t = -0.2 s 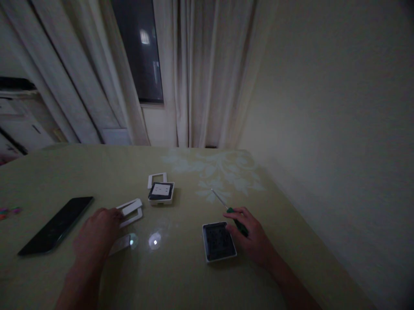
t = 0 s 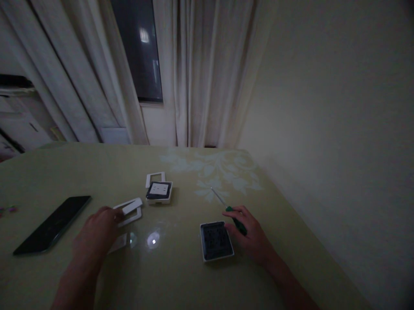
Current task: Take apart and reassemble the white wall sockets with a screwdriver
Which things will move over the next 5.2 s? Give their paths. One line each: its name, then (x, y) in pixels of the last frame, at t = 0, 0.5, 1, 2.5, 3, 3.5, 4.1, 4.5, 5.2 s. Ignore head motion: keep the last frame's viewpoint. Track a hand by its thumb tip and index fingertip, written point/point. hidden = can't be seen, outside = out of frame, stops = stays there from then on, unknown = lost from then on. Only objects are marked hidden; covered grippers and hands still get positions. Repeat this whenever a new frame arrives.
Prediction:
green-handled screwdriver: (230, 212) (235, 208) (235, 209) (233, 209) (233, 209) (237, 194) (227, 207) (219, 208) (210, 214)
left hand: (119, 216)/(124, 217) (116, 215)/(121, 216) (123, 210)/(123, 214) (203, 234)/(208, 238) (204, 238)/(207, 243) (205, 244)/(205, 250) (210, 262)/(214, 226) (211, 266)/(211, 227) (212, 263)/(212, 231)
right hand: (226, 223)/(222, 214) (230, 219)/(226, 209) (231, 218)/(226, 209) (229, 219)/(225, 210) (230, 219)/(225, 210) (238, 199)/(246, 179) (215, 198)/(220, 200) (206, 201)/(212, 204) (209, 216)/(194, 198)

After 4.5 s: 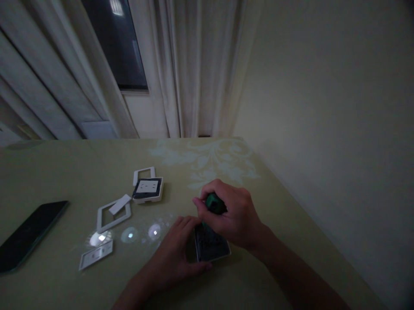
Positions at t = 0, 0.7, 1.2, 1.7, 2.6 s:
green-handled screwdriver: (212, 207) (200, 217) (199, 222) (202, 223) (198, 220)
left hand: (208, 263)/(206, 223) (208, 260)/(207, 227) (207, 252)/(208, 230) stops
right hand: (196, 200)/(202, 204) (199, 220)/(179, 200) (191, 236)/(175, 206) (193, 230)/(182, 199) (201, 222)/(178, 197)

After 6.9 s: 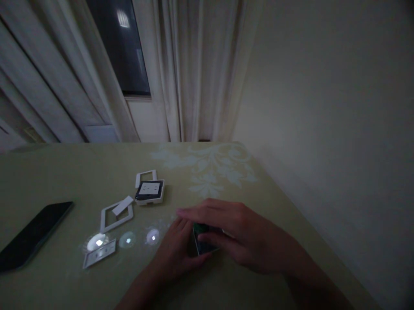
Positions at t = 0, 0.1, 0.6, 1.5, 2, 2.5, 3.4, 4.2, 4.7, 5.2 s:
green-handled screwdriver: (199, 229) (203, 225) (203, 212) (236, 207) (240, 209) (244, 205) (244, 203) (248, 203) (247, 204) (248, 208)
white socket box with black face: (206, 239) (208, 238) (209, 236) (209, 234) (209, 234) (209, 234) (205, 254) stops
left hand: (206, 250)/(206, 224) (206, 251)/(206, 225) (205, 250)/(204, 227) (124, 211)/(119, 220) (120, 210)/(118, 220) (131, 202)/(132, 203) (210, 242)/(207, 244) (209, 243)/(215, 242) (211, 245)/(217, 246) (213, 246)/(220, 246)
right hand: (199, 237)/(178, 217) (199, 237)/(187, 220) (192, 223)/(193, 210) (253, 193)/(250, 195) (257, 193)/(254, 195) (263, 191)/(259, 193) (261, 191)/(258, 194) (267, 190)/(264, 193) (265, 190)/(263, 193) (265, 192)/(262, 188)

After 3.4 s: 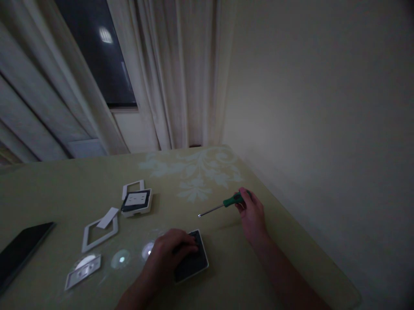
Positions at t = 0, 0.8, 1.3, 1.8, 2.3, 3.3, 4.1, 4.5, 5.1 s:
green-handled screwdriver: (228, 202) (231, 202) (230, 203) (230, 206) (231, 206) (231, 207) (227, 219) stops
white socket box with black face: (191, 257) (191, 257) (193, 257) (195, 256) (195, 255) (195, 256) (195, 250) stops
left hand: (196, 244)/(194, 247) (194, 245)/(201, 244) (196, 247)/(203, 247) (199, 248)/(207, 247) (198, 245)/(203, 247) (198, 245)/(201, 248) (197, 267)/(199, 229) (196, 262)/(197, 226) (197, 262)/(198, 226)
right hand: (241, 189)/(241, 192) (245, 187)/(245, 191) (244, 188)/(244, 191) (243, 189)/(242, 186) (244, 188)/(242, 189) (244, 188)/(242, 188) (243, 200)/(242, 192) (241, 205)/(241, 194) (242, 208)/(242, 196)

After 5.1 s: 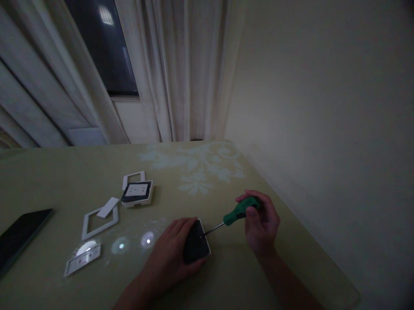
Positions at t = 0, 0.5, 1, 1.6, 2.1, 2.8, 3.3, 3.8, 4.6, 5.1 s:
green-handled screwdriver: (229, 219) (229, 219) (227, 227) (193, 222) (201, 214) (199, 214) (193, 208) (198, 217) (190, 212) (195, 216)
right hand: (248, 206)/(248, 193) (247, 207)/(247, 193) (247, 226)/(246, 204) (199, 222)/(173, 204) (191, 215)/(180, 198) (196, 211)/(187, 200) (193, 211)/(177, 189) (187, 215)/(180, 190) (189, 216)/(172, 196) (187, 217)/(182, 194)

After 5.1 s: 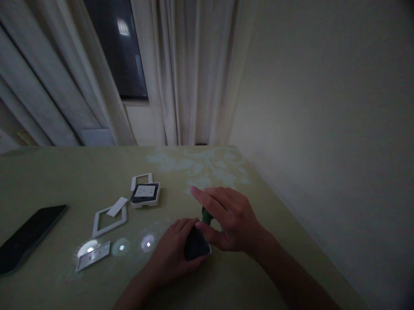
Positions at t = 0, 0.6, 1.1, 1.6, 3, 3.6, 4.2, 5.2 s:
green-handled screwdriver: (206, 218) (210, 219) (207, 215) (202, 219) (209, 210) (211, 213) (203, 221) (211, 216)
left hand: (201, 252)/(203, 227) (200, 253)/(203, 227) (201, 253)/(203, 225) (201, 252)/(202, 223) (200, 251)/(202, 219) (201, 251)/(201, 219) (201, 248)/(203, 225) (195, 230)/(202, 225)
right hand: (199, 218)/(194, 196) (199, 219)/(192, 205) (200, 215)/(192, 194) (200, 221)/(182, 203) (202, 211)/(200, 196) (210, 209)/(195, 189) (201, 223)/(186, 202) (203, 232)/(207, 211)

